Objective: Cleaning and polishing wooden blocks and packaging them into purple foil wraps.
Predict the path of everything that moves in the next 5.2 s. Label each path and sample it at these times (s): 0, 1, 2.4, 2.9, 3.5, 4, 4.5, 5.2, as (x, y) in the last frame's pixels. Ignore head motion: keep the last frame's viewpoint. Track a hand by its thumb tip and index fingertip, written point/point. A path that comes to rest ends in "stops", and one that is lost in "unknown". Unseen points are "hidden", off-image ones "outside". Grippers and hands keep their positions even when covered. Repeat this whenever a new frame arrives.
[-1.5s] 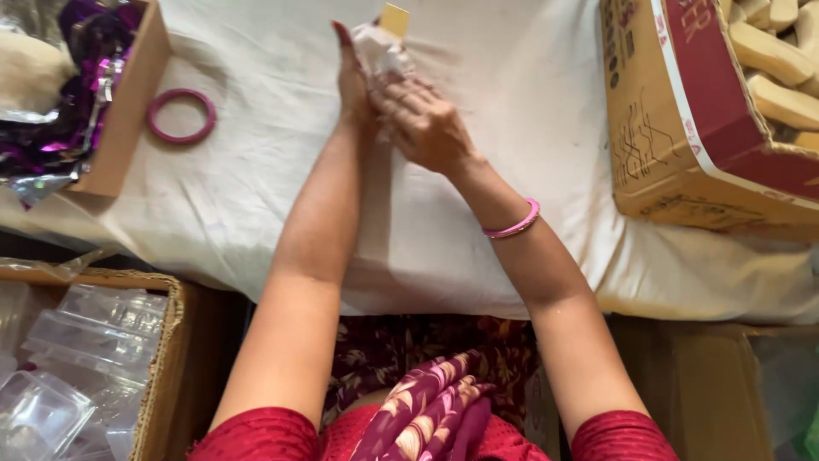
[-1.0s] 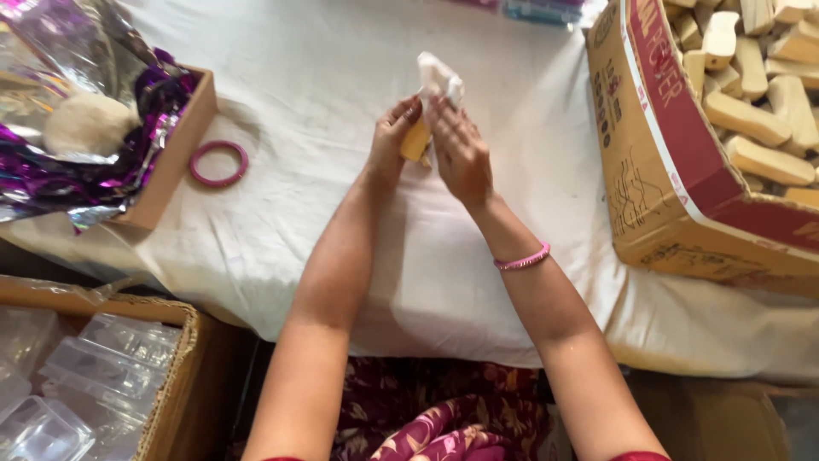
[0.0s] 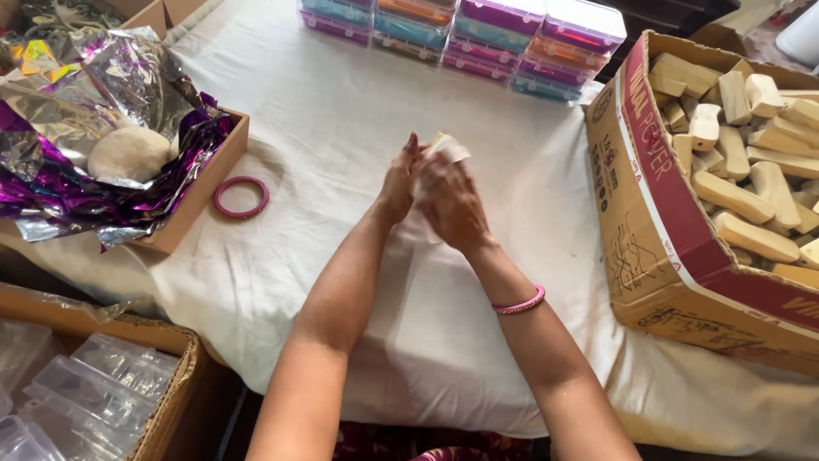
white cloth: (447, 151) (474, 174) (449, 142) (437, 175) (476, 139) (469, 158) (477, 126) (438, 151)
pale wooden block: (438, 146) (435, 170) (436, 176) (424, 156) (454, 167) (415, 172) stops
pale wooden block: (457, 201) (457, 201) (457, 201) (457, 201) (457, 201) (465, 143) (463, 158) (457, 136)
left hand: (410, 141)/(429, 144) (444, 165)/(447, 149) (421, 133)/(445, 155) (398, 132)/(421, 130) (434, 138)/(460, 139) (452, 157)/(450, 148) (437, 142)/(469, 150) (407, 136)/(437, 122)
right hand: (409, 209)/(411, 171) (496, 160)/(491, 160) (452, 161)/(451, 147) (436, 198)/(435, 175) (470, 164)/(474, 140) (458, 176)/(466, 150) (449, 177)/(471, 138) (435, 187)/(433, 158)

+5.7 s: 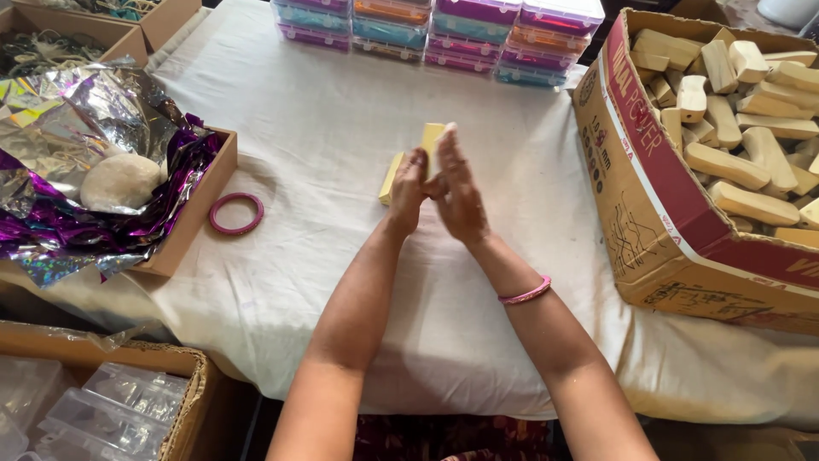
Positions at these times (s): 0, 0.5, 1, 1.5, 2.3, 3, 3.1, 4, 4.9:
white cloth: (449, 132) (488, 163) (434, 167) (466, 172) (454, 176) (442, 179) (430, 177) (409, 181) (452, 160)
pale wooden block: (390, 179) (390, 179) (395, 179) (398, 179) (450, 191) (430, 175) (428, 173) (410, 157) (432, 223)
pale wooden block: (433, 149) (464, 175) (427, 151) (455, 214) (455, 214) (455, 214) (455, 214) (455, 214) (439, 152)
left hand: (423, 153)/(435, 147) (471, 188)/(465, 159) (410, 150)/(421, 131) (452, 176)/(452, 165) (423, 150)/(456, 140) (426, 159)/(430, 152) (423, 161)/(433, 153) (400, 155)/(414, 144) (434, 162)/(434, 154)
right hand: (433, 177)/(442, 140) (481, 155)/(476, 159) (422, 194)/(425, 162) (462, 169)/(461, 152) (454, 174)/(471, 138) (450, 191)/(439, 162) (426, 191)/(429, 155) (409, 208)/(410, 168) (443, 171)/(453, 158)

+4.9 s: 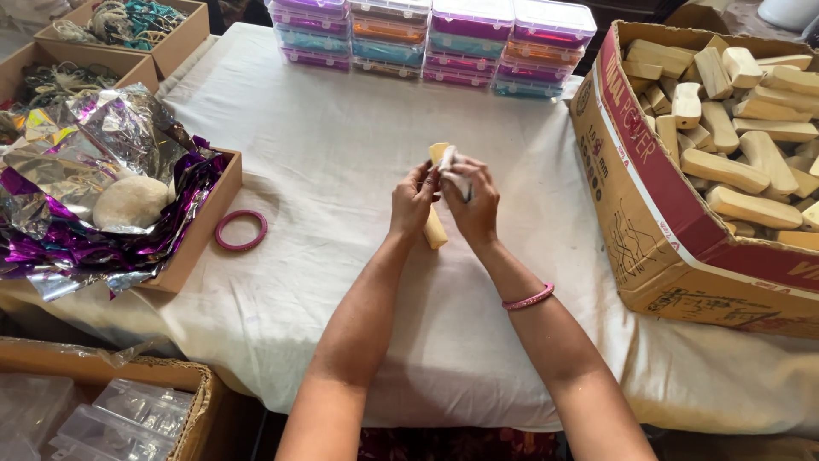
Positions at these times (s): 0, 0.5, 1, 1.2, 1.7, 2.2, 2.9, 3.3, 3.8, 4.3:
white cloth: (452, 169) (460, 147) (456, 150) (422, 176) (446, 190) (440, 150) (400, 191) (429, 158) (452, 152) (452, 152)
pale wooden block: (438, 161) (440, 197) (441, 195) (421, 169) (418, 174) (429, 196) (406, 168) (420, 195) (436, 198) (435, 196)
left hand: (435, 171)/(435, 163) (444, 172)/(459, 179) (433, 167)/(451, 167) (413, 161)/(427, 155) (403, 156)/(415, 161) (415, 162)/(445, 162) (379, 156)/(409, 150) (403, 160)/(438, 162) (441, 175)/(451, 164) (433, 172)/(445, 167)
right hand: (443, 180)/(453, 167) (444, 176)/(474, 138) (454, 176)/(467, 144) (430, 195)/(430, 168) (466, 193)/(465, 176) (426, 197)/(441, 150) (400, 218)/(396, 194) (428, 191)/(428, 164) (452, 174)/(455, 150) (451, 177)/(452, 154)

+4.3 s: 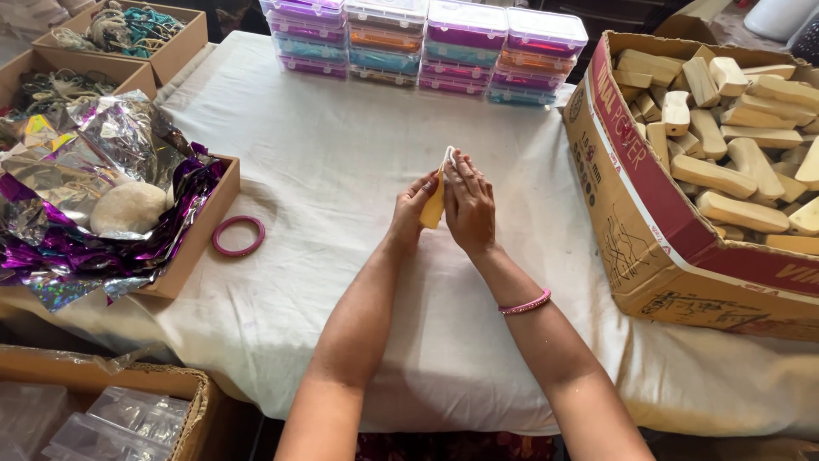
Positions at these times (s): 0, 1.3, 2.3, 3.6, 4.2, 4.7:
white cloth: (449, 159) (430, 174) (441, 163) (429, 167) (468, 172) (466, 186)
pale wooden block: (478, 205) (478, 205) (478, 205) (478, 205) (457, 189) (439, 177)
pale wooden block: (433, 202) (420, 204) (425, 206) (421, 205) (424, 178) hidden
left hand: (431, 178)/(442, 174) (391, 171)/(427, 171) (406, 171)/(441, 178) (397, 170)/(433, 174) (430, 176)/(414, 166) (449, 185)/(438, 167)
right hand: (448, 183)/(449, 161) (428, 197)/(427, 174) (439, 188)/(439, 165) (426, 204)/(431, 173) (457, 192)/(462, 175) (454, 179)/(455, 171)

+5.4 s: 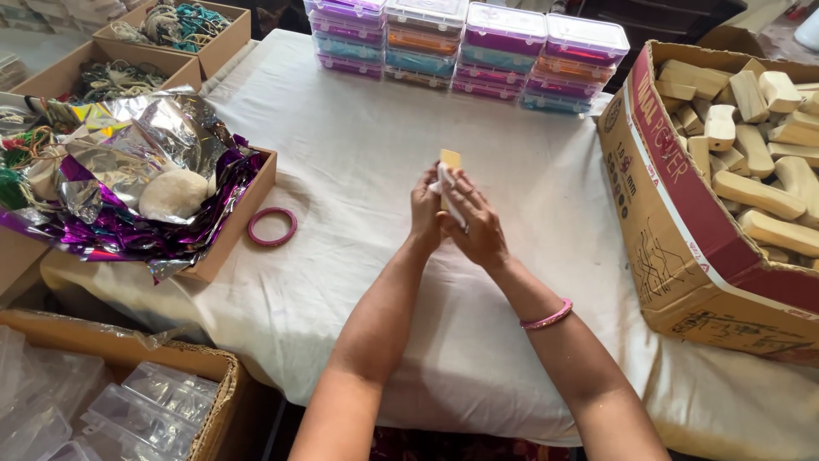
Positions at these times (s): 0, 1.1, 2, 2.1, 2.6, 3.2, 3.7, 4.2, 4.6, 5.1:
white cloth: (447, 190) (472, 161) (473, 196) (470, 194) (471, 172) (448, 190) (408, 210) (453, 187) (474, 183) (475, 182)
pale wooden block: (450, 169) (455, 202) (423, 184) (427, 183) (452, 187) (418, 180) (415, 170) (454, 194) (438, 180) (452, 183)
pale wooden block: hidden hidden (451, 182) (444, 176) (441, 172) (437, 167) (436, 172) (468, 202) (455, 184) (467, 194)
left hand: (442, 179)/(450, 166) (446, 180)/(460, 173) (417, 174)/(423, 171) (420, 175)/(428, 170) (433, 173)/(458, 171) (399, 175)/(420, 162) (426, 176)/(440, 167) (452, 180)/(456, 168) (460, 189)/(443, 168) (464, 187)/(462, 173)
right hand: (441, 213)/(446, 179) (456, 202)/(475, 158) (461, 202)/(467, 187) (457, 203)/(464, 188) (458, 194)/(481, 157) (450, 207)/(449, 180) (423, 233)/(425, 190) (475, 191)/(471, 175) (491, 190)/(481, 179) (480, 191)/(475, 174)

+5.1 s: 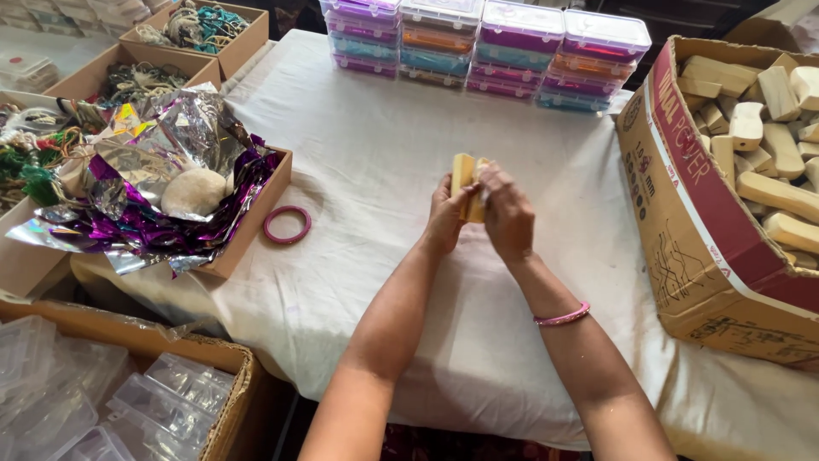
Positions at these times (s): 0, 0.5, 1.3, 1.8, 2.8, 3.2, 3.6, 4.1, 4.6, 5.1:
white cloth: (485, 182) (484, 205) (475, 190) (486, 155) (451, 195) (442, 186) (479, 190) (464, 170) (466, 209) (475, 152)
pale wooden block: (462, 183) (442, 178) (446, 177) (467, 202) (446, 164) (456, 172) (466, 199) (448, 186) (430, 173) (458, 192)
pale wooden block: (477, 195) (465, 187) (457, 177) (457, 173) (456, 164) (470, 167) (469, 211) (475, 202) (481, 192) hidden
left hand: (475, 187)/(473, 173) (456, 182)/(448, 166) (439, 172)/(446, 156) (464, 181)/(486, 175) (438, 167)/(446, 154) (446, 178)/(459, 159) (474, 190)/(480, 186) (457, 188)/(471, 170) (417, 169)/(425, 152) (444, 172)/(461, 157)
right hand: (490, 191)/(485, 174) (485, 191)/(485, 182) (455, 206)/(469, 184) (459, 209)/(481, 163) (462, 210)/(455, 200) (455, 210)/(453, 181) (483, 197)/(484, 185) (456, 202)/(476, 161) (461, 215)/(459, 204) (449, 207)/(470, 162)

